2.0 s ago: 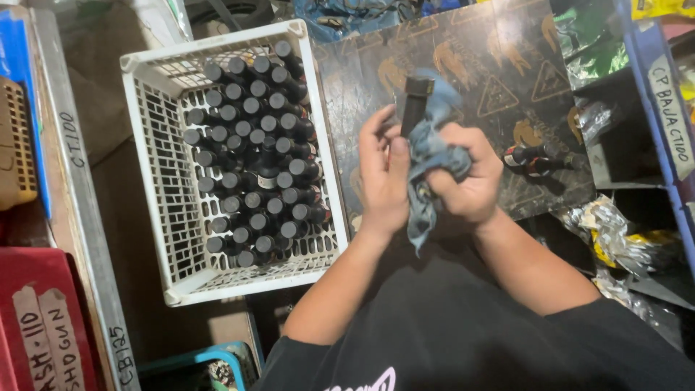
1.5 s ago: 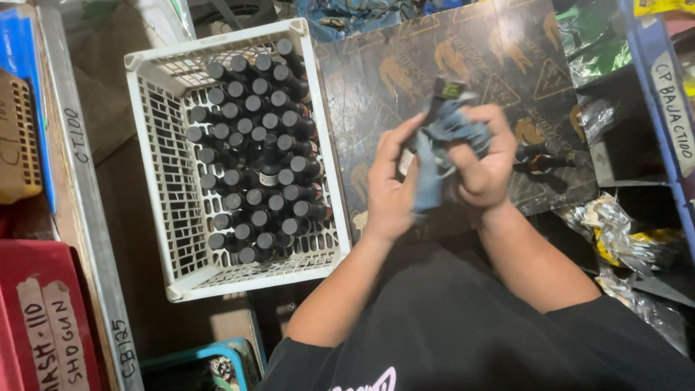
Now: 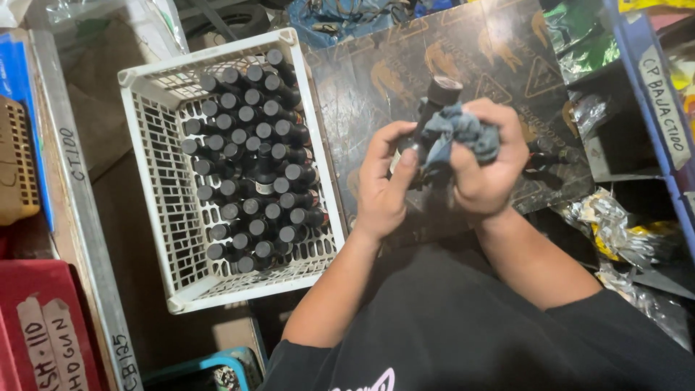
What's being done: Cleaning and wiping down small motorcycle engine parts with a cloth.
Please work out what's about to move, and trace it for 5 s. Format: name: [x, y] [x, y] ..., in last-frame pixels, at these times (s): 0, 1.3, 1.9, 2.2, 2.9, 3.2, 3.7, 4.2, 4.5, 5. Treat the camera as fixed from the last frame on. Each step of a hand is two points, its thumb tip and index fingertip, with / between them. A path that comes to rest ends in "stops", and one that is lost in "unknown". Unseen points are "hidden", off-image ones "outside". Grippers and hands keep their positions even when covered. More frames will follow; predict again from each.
small black long-necked bottle: [421, 133] [427, 133] [422, 130] [432, 130] [421, 130] [412, 137] [412, 133] [410, 137] [412, 139] [403, 130]
blue-grey cloth rag: [456, 136] [455, 147] [459, 140] [475, 128] [450, 140] [454, 129] [449, 140] [452, 137] [448, 134] [428, 146]
left hand: [416, 152]/[417, 125] [442, 168]/[409, 133] [441, 168]/[408, 125] [404, 146]/[422, 128] [395, 143]/[411, 131] [430, 174]/[389, 138] [403, 160]/[391, 131] [413, 165]/[386, 125] [388, 155]/[402, 137] [398, 153]/[388, 131]
right hand: [442, 143]/[459, 117] [444, 157]/[461, 133] [439, 152]/[456, 126] [455, 138]/[468, 113] [428, 148]/[442, 127] [440, 136]/[454, 115] [430, 146]/[446, 126] [438, 147]/[446, 118] [438, 140]/[444, 116] [409, 157]/[424, 136]

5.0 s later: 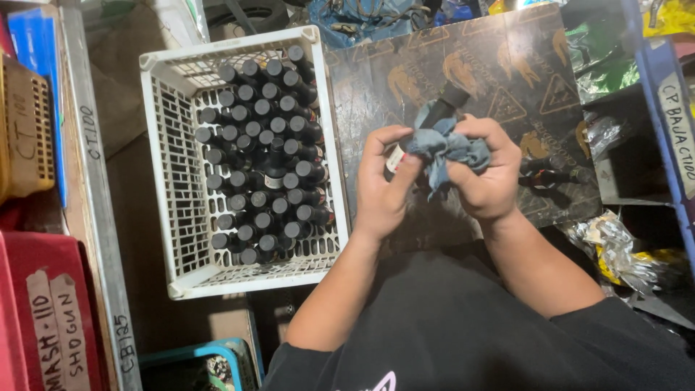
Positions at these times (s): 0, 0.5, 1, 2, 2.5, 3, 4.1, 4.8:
small black long-necked bottle: [424, 133] [426, 143] [412, 139] [428, 140] [406, 142] [423, 146] [421, 145] [411, 133]
blue-grey cloth rag: [447, 150] [470, 131] [447, 150] [446, 159] [455, 139] [465, 142] [442, 156] [435, 150]
left hand: [417, 155]/[407, 132] [419, 164]/[422, 141] [434, 176]/[397, 136] [395, 147]/[420, 127] [426, 171]/[397, 137] [433, 185]/[410, 144] [393, 149]/[418, 130] [388, 144]/[407, 120]
right hand: [428, 160]/[444, 140] [447, 135]/[461, 114] [428, 158]/[442, 138] [424, 169]/[442, 150] [442, 150]/[454, 133] [457, 147]/[461, 131] [429, 194]/[439, 171] [421, 167]/[431, 142]

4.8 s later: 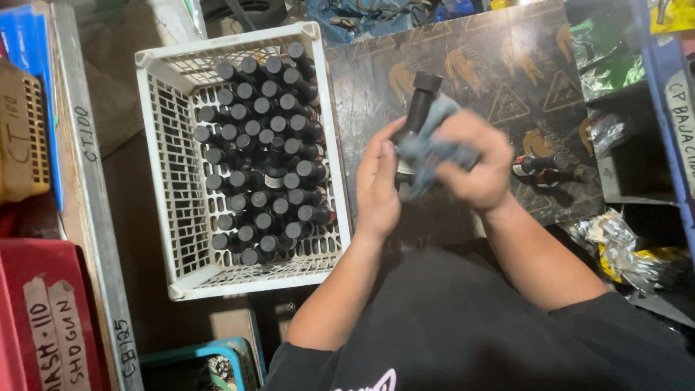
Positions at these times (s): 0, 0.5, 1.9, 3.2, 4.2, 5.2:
small black long-necked bottle: [413, 130] [408, 136] [434, 169] [433, 142] [453, 141] [454, 137]
blue-grey cloth rag: [437, 148] [450, 136] [475, 143] [480, 143] [493, 146] [482, 145]
left hand: [389, 142]/[408, 117] [430, 158]/[408, 130] [421, 160]/[430, 140] [431, 157]/[429, 134] [440, 161]/[436, 126] [453, 159]/[451, 128]
right hand: [422, 165]/[432, 140] [436, 159]/[434, 140] [462, 154]/[478, 111] [473, 147]/[481, 126] [477, 150]/[486, 123] [463, 153]/[478, 135]

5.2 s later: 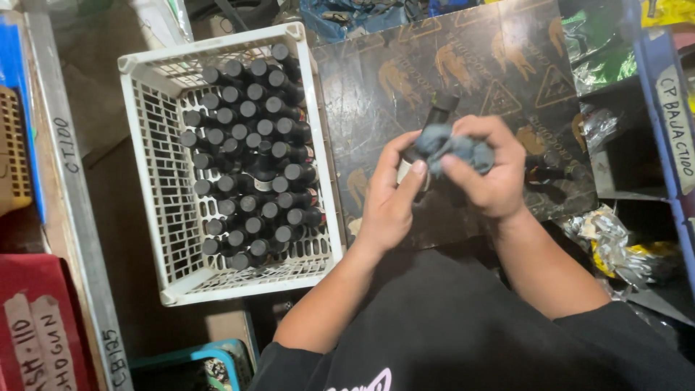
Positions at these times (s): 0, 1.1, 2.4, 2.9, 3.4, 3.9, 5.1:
small black long-necked bottle: [425, 143] [402, 134] [395, 140] [398, 139] [396, 147] [393, 146] [401, 141]
blue-grey cloth rag: [454, 150] [426, 153] [438, 153] [423, 168] [427, 175] [419, 182] [421, 186]
left hand: [423, 166]/[422, 133] [387, 155]/[398, 126] [383, 157]/[390, 124] [384, 158]/[392, 128] [370, 154]/[386, 129] [383, 157]/[387, 123] [383, 149]/[395, 113]
right hand: [435, 158]/[450, 140] [408, 155]/[420, 148] [422, 157]/[423, 141] [414, 173]/[410, 163] [407, 182]/[414, 161] [401, 197]/[410, 168] [408, 197]/[417, 176]

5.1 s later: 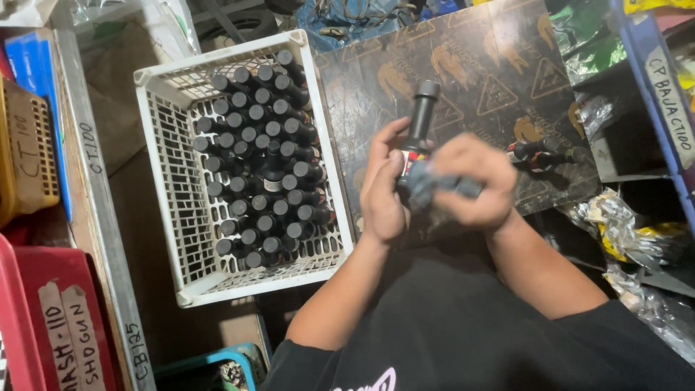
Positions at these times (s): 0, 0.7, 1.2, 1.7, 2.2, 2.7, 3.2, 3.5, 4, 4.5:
blue-grey cloth rag: [437, 185] [433, 178] [436, 183] [440, 154] [457, 142] [433, 164] [446, 164] [448, 167] [428, 179] [444, 175]
left hand: [399, 150]/[408, 115] [400, 148]/[405, 123] [392, 152]/[403, 136] [410, 158]/[405, 126] [410, 160]/[413, 142] [396, 156]/[403, 144] [416, 167]/[407, 148] [419, 165]/[408, 146] [392, 153]/[401, 142] [409, 154]/[410, 138]
right hand: [424, 196]/[432, 175] [428, 184]/[428, 167] [431, 190]/[421, 173] [423, 162]/[428, 143] [440, 136]/[445, 118] [413, 179]/[431, 159] [432, 164]/[433, 160] [433, 163]/[431, 164] [416, 183]/[417, 177] [432, 180]/[432, 170]

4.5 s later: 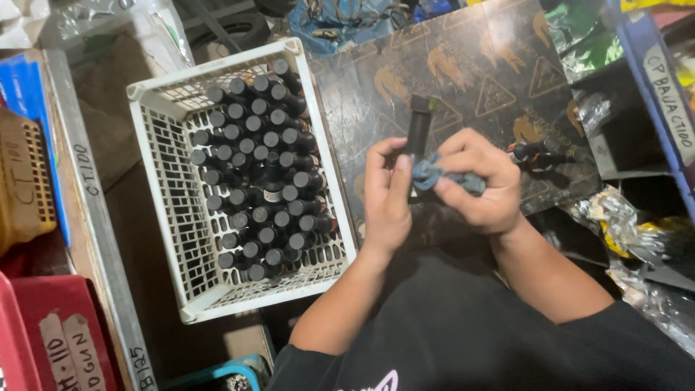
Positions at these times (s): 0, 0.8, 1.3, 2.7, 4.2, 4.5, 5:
small black long-necked bottle: [415, 150] [419, 144] [411, 144] [410, 155] [405, 161] [409, 158] [415, 163]
blue-grey cloth rag: [443, 178] [442, 170] [428, 181] [440, 169] [449, 147] [437, 178] [442, 177]
left hand: [407, 159]/[408, 142] [403, 158]/[411, 135] [396, 149]/[396, 119] [380, 146]/[409, 124] [401, 185]/[387, 131] [388, 164]/[395, 135] [390, 173]/[408, 136]
right hand: [431, 183]/[431, 174] [437, 177]/[436, 170] [418, 187]/[424, 179] [418, 181]/[429, 142] [438, 152]/[440, 117] [420, 193]/[424, 172] [432, 183]/[424, 167]

